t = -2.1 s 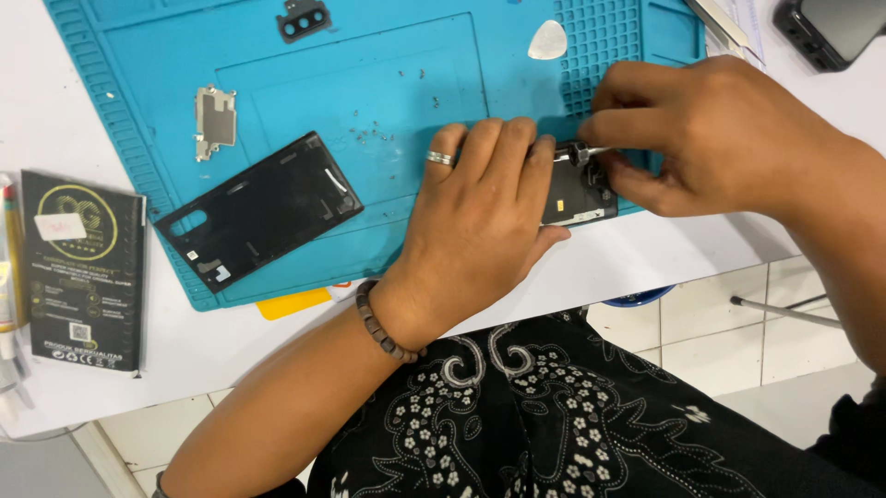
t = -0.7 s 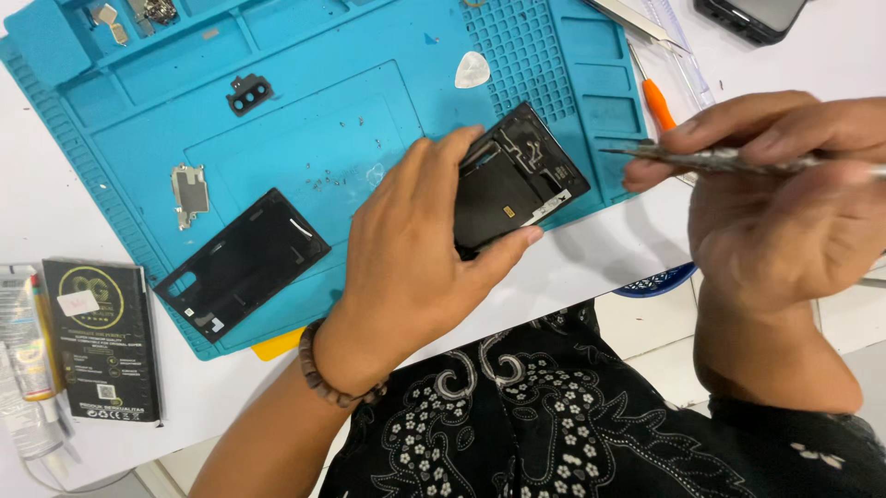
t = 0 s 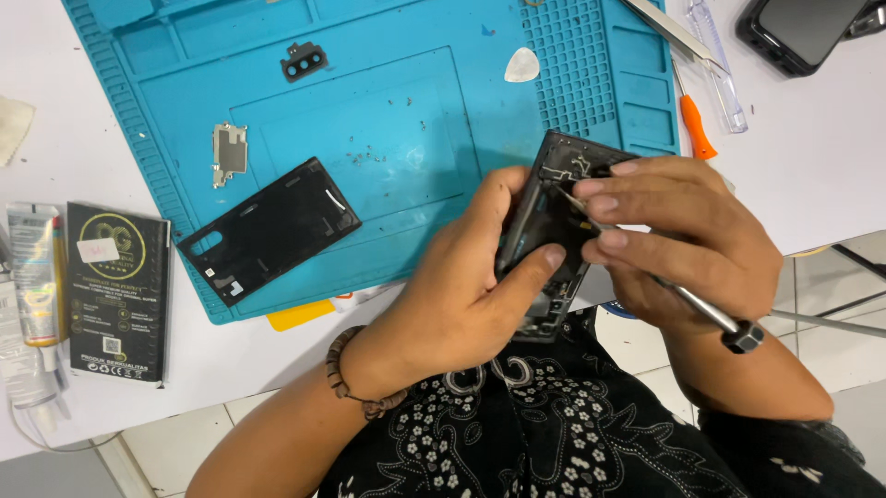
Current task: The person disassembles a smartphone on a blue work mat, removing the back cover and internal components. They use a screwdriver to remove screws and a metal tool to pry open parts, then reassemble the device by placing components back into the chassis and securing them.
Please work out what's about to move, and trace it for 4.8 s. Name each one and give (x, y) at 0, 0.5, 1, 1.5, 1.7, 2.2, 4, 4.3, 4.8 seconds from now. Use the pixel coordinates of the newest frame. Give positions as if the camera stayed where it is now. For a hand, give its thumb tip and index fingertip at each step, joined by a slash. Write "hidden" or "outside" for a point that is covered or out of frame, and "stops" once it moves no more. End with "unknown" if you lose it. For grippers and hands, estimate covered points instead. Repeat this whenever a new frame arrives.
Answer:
opened black smartphone chassis: (556, 232) (557, 216) (554, 221) (553, 219) (544, 215) (521, 212) (509, 204) stops
silver precision screwdriver: (662, 277) (630, 281) (584, 283) (605, 261) (738, 250) (686, 163) hidden (756, 162) (726, 184)
small black phone speaker module: (581, 163) (576, 149) (563, 147) (510, 50) hidden hidden hidden hidden hidden
left hand: (563, 253)/(551, 189) (531, 232)/(538, 173) (516, 222)/(522, 142) (514, 215)/(520, 143) (504, 201)/(523, 141) (559, 245)/(541, 135) (417, 132)/(396, 146) (404, 134)/(396, 147) (526, 207)/(501, 137)
right hand: (593, 242)/(604, 238) (570, 256)/(581, 247) (544, 252)/(537, 246) (569, 228)/(563, 213) (708, 226)/(675, 188) (605, 174)/(665, 202) unknown

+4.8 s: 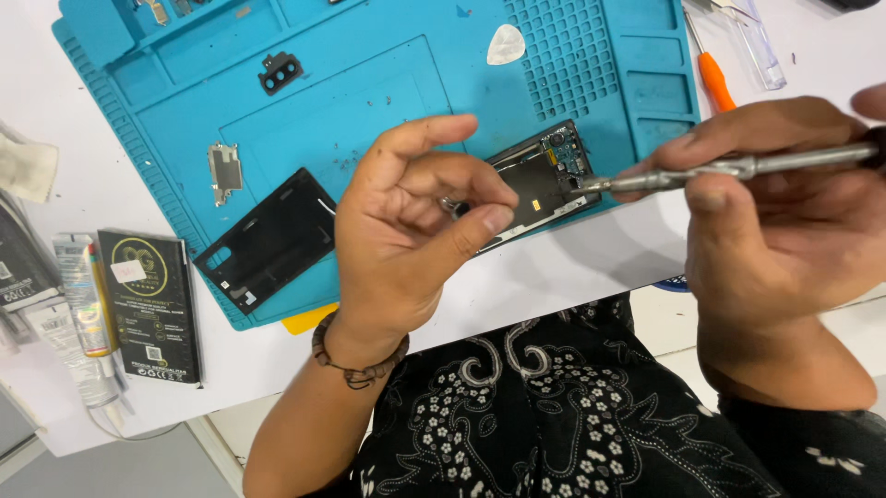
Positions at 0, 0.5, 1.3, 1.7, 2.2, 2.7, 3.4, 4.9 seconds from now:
opened black smartphone chassis: (526, 187) (526, 187) (510, 187) stops
silver precision screwdriver: (734, 167) (709, 196) (647, 144) (644, 144) (628, 153) (663, 147) (642, 153) (727, 181)
left hand: (503, 209)/(469, 136) (507, 229)/(464, 155) (573, 193)/(562, 110) (575, 190)/(554, 104) (512, 183)/(518, 105) (378, 134)/(378, 127) (419, 154)/(419, 169) (541, 213)/(502, 169)
right hand: (703, 165)/(764, 102) (652, 196)/(665, 171) (618, 154)/(649, 125) (617, 147)/(635, 132) (576, 180)/(621, 142) (600, 160)/(657, 160) (595, 134)/(639, 138) (687, 203)/(801, 170)

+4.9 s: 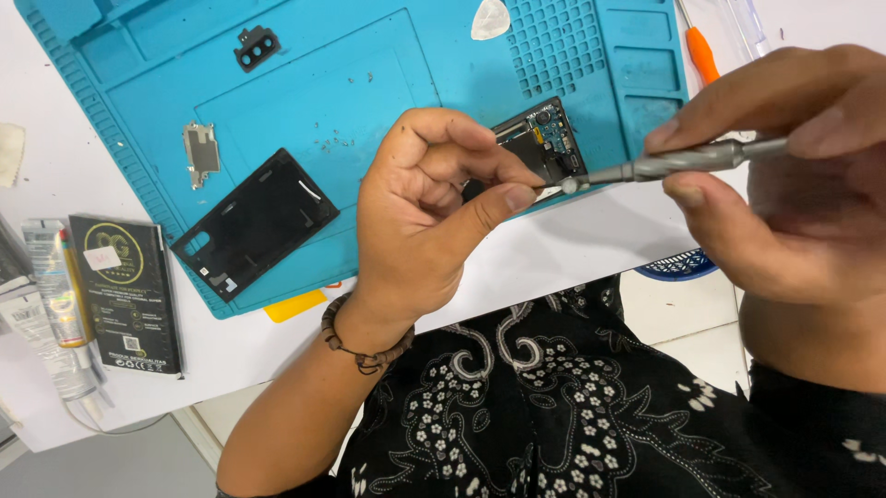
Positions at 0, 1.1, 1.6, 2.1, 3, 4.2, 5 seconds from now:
opened black smartphone chassis: (505, 160) (488, 177) (489, 180) (489, 180) (489, 180) (489, 180) (498, 185)
silver precision screwdriver: (720, 155) (630, 147) (626, 155) (650, 150) (632, 162) (657, 179) (620, 129)
left hand: (528, 192)/(487, 146) (568, 192)/(563, 115) (483, 183)/(463, 112) (295, 128)/(293, 118) (201, 89)/(194, 90) (454, 228)/(412, 172) (565, 191)/(558, 106)
right hand: (680, 182)/(797, 138) (604, 143)/(626, 141) (626, 156)/(612, 182) (618, 172)/(660, 174) (607, 169)/(642, 159) (611, 207)/(720, 154) (594, 134)/(632, 128)

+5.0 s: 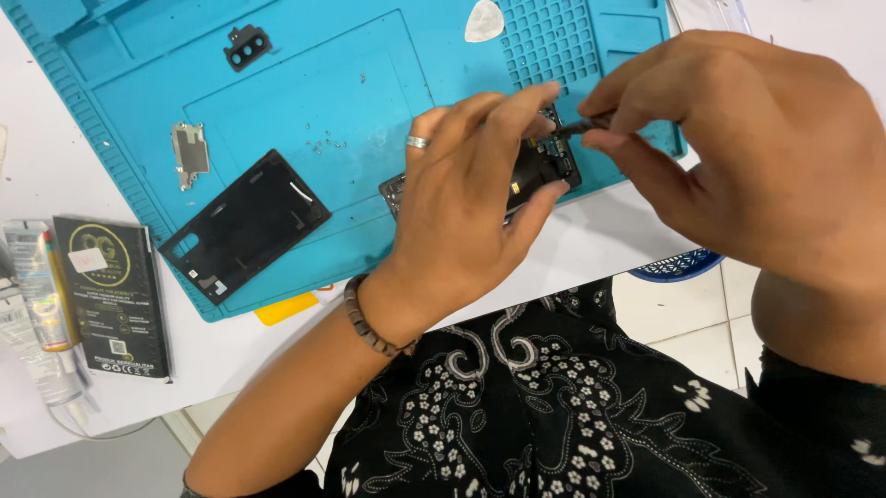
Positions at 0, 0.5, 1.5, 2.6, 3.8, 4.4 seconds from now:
opened black smartphone chassis: (491, 177) (493, 177) (431, 194) (437, 189) (439, 196) (439, 196)
silver precision screwdriver: (616, 119) (606, 119) (627, 114) (684, 86) (679, 95) (679, 55)
left hand: (559, 183)/(552, 95) (561, 185)/(550, 94) (337, 258)/(298, 214) (420, 258)/(387, 218) (271, 138)/(287, 185) (292, 159)/(295, 169)
right hand: (589, 125)/(628, 118) (593, 113)/(607, 120) (580, 139)/(623, 96) (612, 123)/(661, 62) (614, 116)/(659, 67) (660, 65)/(666, 30)

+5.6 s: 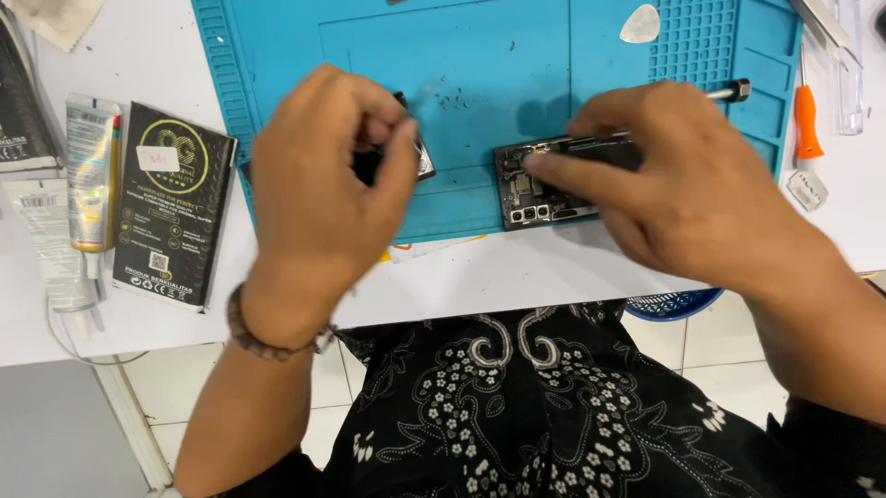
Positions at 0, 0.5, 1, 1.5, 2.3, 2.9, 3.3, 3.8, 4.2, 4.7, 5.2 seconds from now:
opened black smartphone chassis: (581, 180) (587, 181) (594, 182) (602, 176) (592, 168) (585, 177) (582, 175) (586, 174) (578, 176) stops
small silver metal shield plate: hidden (526, 164) (522, 171) (569, 185) (565, 204) (550, 184) (589, 171) (582, 186) (557, 189) stops
left hand: (398, 123)/(391, 127) (538, 204)/(519, 191) (524, 202)/(531, 177) (533, 203)/(542, 187) (525, 201)/(528, 184) (517, 210)/(523, 194) (544, 195)/(542, 157) (527, 197)/(526, 177) (521, 205)/(520, 188) (506, 190)/(518, 189) (518, 199)/(519, 188)
right hand: (619, 162)/(554, 152) (580, 182)/(572, 166) (580, 174)/(565, 168) (585, 178)/(581, 157) (597, 210)/(596, 213) (570, 164)/(571, 159) (602, 175)/(651, 133) (592, 166)/(598, 155) (559, 170)/(559, 159) (562, 164)/(561, 160) (554, 164)/(562, 155)

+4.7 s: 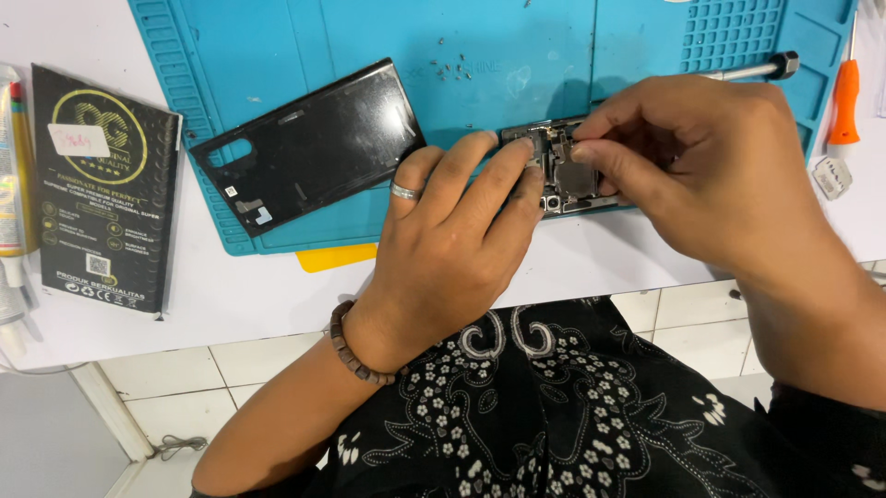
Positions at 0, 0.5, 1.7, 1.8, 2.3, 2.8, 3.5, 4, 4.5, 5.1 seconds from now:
opened black smartphone chassis: (602, 162) (603, 160) (602, 156) (604, 156) (632, 145) (628, 149) (622, 139) (629, 147) (629, 157) (632, 155)
small silver metal shield plate: (573, 173) (567, 170) (612, 144) (623, 150) (595, 201) (585, 156) (571, 153) (573, 150) (573, 156) (580, 155)
left hand: (524, 180)/(536, 178) (536, 189)/(536, 175) (541, 197)/(536, 170) (547, 202)/(542, 172) (574, 200)/(565, 214) (538, 183)/(543, 158) (545, 176)/(553, 151) (547, 177)/(559, 148) (554, 168)/(563, 152) (571, 180)/(576, 154)
right hand: (582, 145)/(582, 139) (572, 143)/(583, 133) (634, 133)/(653, 73) (647, 145)/(676, 129) (617, 244)/(626, 212) (614, 192)/(600, 181) (592, 194)/(577, 176) (600, 193)/(580, 182) (597, 207)/(580, 186) (618, 214)/(588, 198)

